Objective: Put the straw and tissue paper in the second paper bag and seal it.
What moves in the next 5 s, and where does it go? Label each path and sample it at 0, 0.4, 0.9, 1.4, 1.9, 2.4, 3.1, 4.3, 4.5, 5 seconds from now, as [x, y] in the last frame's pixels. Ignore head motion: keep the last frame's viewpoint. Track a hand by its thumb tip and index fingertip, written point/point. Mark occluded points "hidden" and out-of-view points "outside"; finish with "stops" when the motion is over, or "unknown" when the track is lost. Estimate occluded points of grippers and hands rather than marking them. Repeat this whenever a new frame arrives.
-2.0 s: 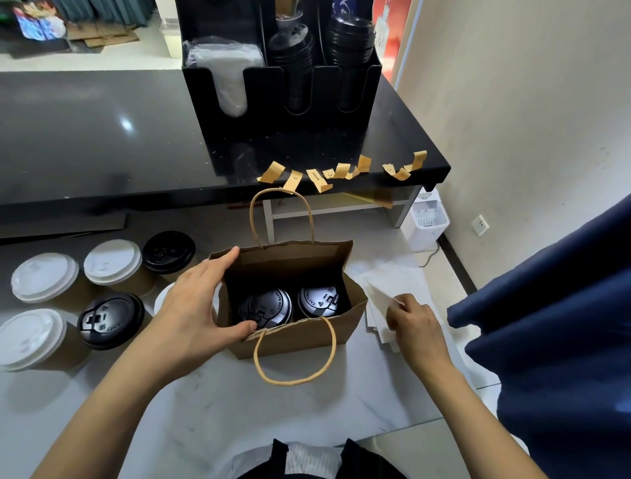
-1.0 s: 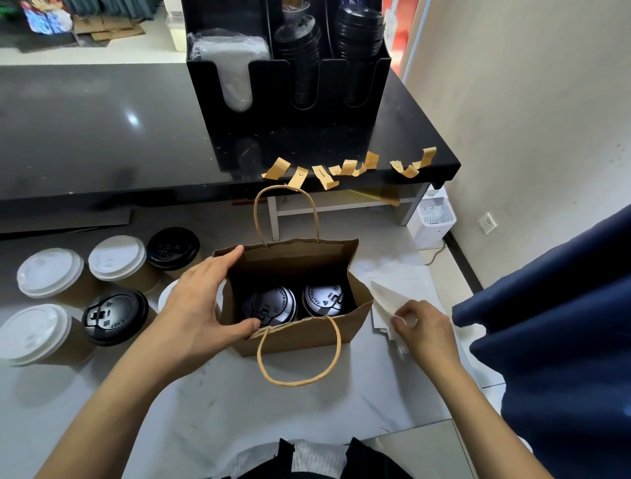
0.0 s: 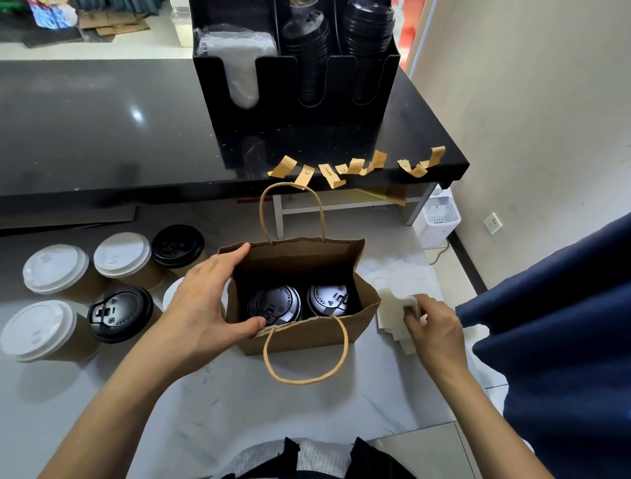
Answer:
white tissue paper: [398, 313] [415, 246] [301, 236] [280, 282] [283, 294] [292, 288] [292, 288] hidden hidden hidden
left hand: [262, 319]/[246, 239] [262, 320]/[247, 240] [261, 319]/[245, 238] [262, 318]/[242, 237] [264, 316]/[245, 235] [260, 307]/[243, 236] [231, 291]/[219, 255] [239, 303]/[226, 288] [246, 299]/[235, 259] [253, 294]/[255, 281]
right hand: [411, 312]/[407, 314] [409, 252]/[418, 264] [321, 263]/[306, 253] [283, 297]/[279, 291] [267, 287]/[308, 305] [306, 254]/[310, 265] [379, 253]/[372, 265] [353, 286]/[351, 276] [354, 285]/[363, 272] [354, 273]/[350, 267]

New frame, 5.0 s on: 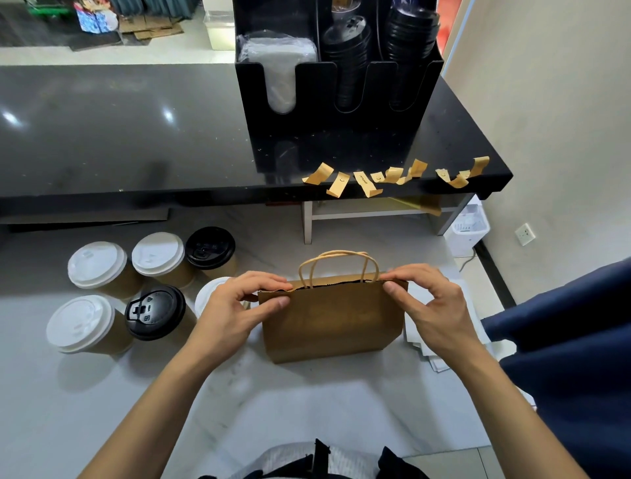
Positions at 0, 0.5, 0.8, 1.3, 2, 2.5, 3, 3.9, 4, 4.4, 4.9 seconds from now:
tan sealing sticker: [318, 175] [318, 175] [318, 175] [318, 175] [318, 175] [318, 175] [316, 173] [298, 171] [292, 188] [277, 257] [283, 283]
left hand: [285, 301]/[288, 289] [271, 292]/[279, 285] [271, 287]/[281, 281] [278, 304]/[280, 290] [272, 288]/[277, 280] [273, 289]/[279, 282] [273, 291]/[277, 284] [274, 293]/[278, 285] [273, 294]/[279, 286] [274, 300]/[278, 288] [276, 305]/[267, 288]
right hand: [389, 286]/[385, 280] [390, 282]/[386, 280] [393, 282]/[386, 277] [397, 281]/[391, 274] [396, 277]/[393, 267] [372, 204]/[370, 196] [320, 172]/[327, 164] [309, 176]/[308, 175] [301, 194]/[299, 190] [277, 255]/[278, 252] [278, 273]/[287, 265]

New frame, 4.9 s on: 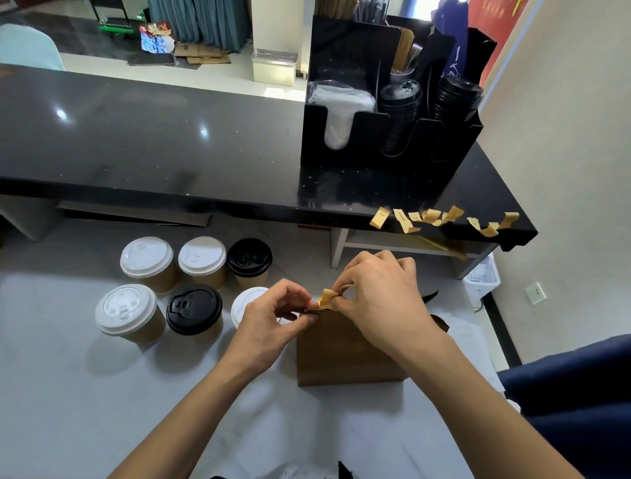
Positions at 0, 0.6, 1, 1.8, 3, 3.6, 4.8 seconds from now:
tan sealing sticker: [326, 298] [327, 299] [327, 305] [324, 314] [322, 314] hidden [321, 319]
left hand: [314, 319]/[309, 301] [312, 317]/[319, 302] [312, 315]/[322, 307] [314, 314]/[323, 306] [313, 312]/[323, 304] [327, 311]/[325, 309] [324, 327]/[324, 311]
right hand: [324, 288]/[330, 283] [324, 292]/[329, 289] [326, 300]/[325, 295] [328, 317]/[326, 314] [319, 320]/[324, 314] [324, 321]/[325, 311] [394, 325]/[397, 298]

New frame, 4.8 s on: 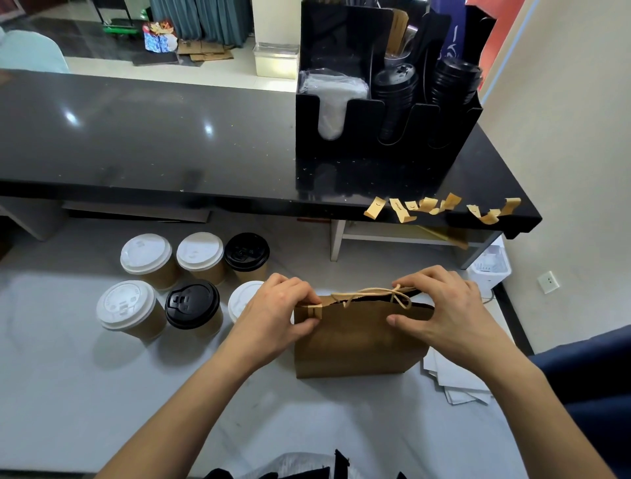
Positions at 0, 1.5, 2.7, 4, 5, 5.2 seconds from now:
brown paper bag with handles: [360, 336] [360, 337] [361, 339] [372, 349] [363, 346] [363, 345]
tan sealing sticker: [375, 207] [375, 207] [386, 217] [457, 296] [431, 306] [423, 309]
left hand: [318, 319]/[318, 304] [323, 319]/[328, 301] [325, 317]/[330, 299] [387, 332]/[398, 290] [408, 307]/[410, 301] [407, 308]/[409, 302]
right hand: [389, 316]/[392, 289] [380, 222]/[369, 233] [387, 219]/[384, 221] [462, 294]/[459, 297] [431, 305]/[425, 307] [424, 306]/[419, 310]

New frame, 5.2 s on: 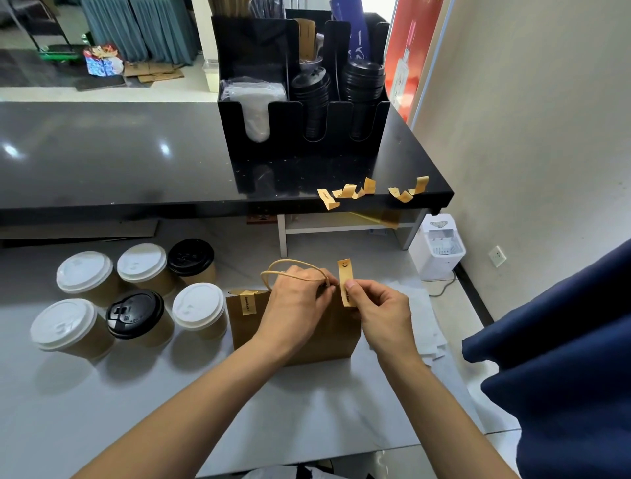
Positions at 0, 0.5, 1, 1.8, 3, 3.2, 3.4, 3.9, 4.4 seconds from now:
left hand: [333, 284]/[336, 279] [334, 287]/[333, 282] [329, 285]/[342, 273] [334, 278]/[339, 275] [344, 284]/[344, 277] [346, 282]/[346, 277] [345, 280]/[346, 277] [344, 280]/[345, 276] [335, 288]/[338, 258]
right hand: [347, 280]/[343, 283] [344, 280]/[341, 291] [342, 277]/[340, 290] [339, 276]/[343, 295] [344, 289]/[354, 302] [346, 291]/[366, 298] [344, 297]/[364, 291] [347, 287]/[360, 272] [349, 285]/[348, 282]

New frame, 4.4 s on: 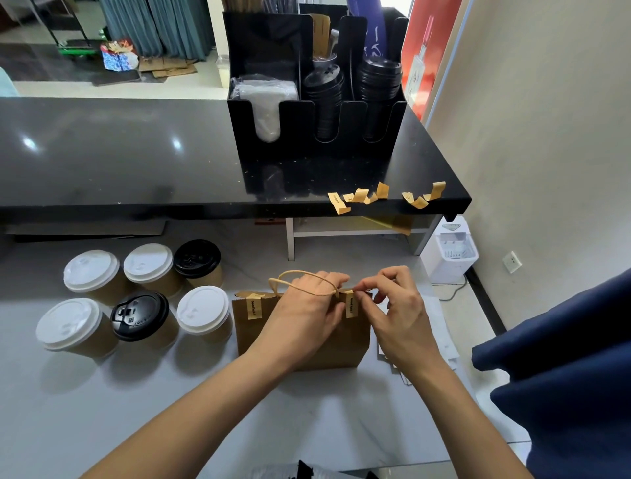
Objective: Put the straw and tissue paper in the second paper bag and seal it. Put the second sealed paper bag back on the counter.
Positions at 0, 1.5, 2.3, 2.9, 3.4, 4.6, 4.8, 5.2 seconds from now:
brown paper bag with handles: [304, 331] [302, 331] [307, 331] [321, 308] [305, 310] outside outside outside
tan sealing sticker: [254, 307] [254, 307] [257, 308] [262, 274] [239, 269] outside outside hidden
tan sealing sticker: [351, 304] [350, 302] [354, 300] [364, 264] [343, 248] outside outside outside
left hand: [344, 299]/[348, 267] [258, 319]/[258, 284] [268, 345]/[248, 305] [269, 342]/[252, 311] [261, 356]/[224, 308] outside outside unknown
right hand: [359, 295]/[358, 293] [348, 311]/[354, 285] [340, 333]/[363, 294] [363, 309]/[374, 281] [351, 304]/[367, 257] outside outside outside

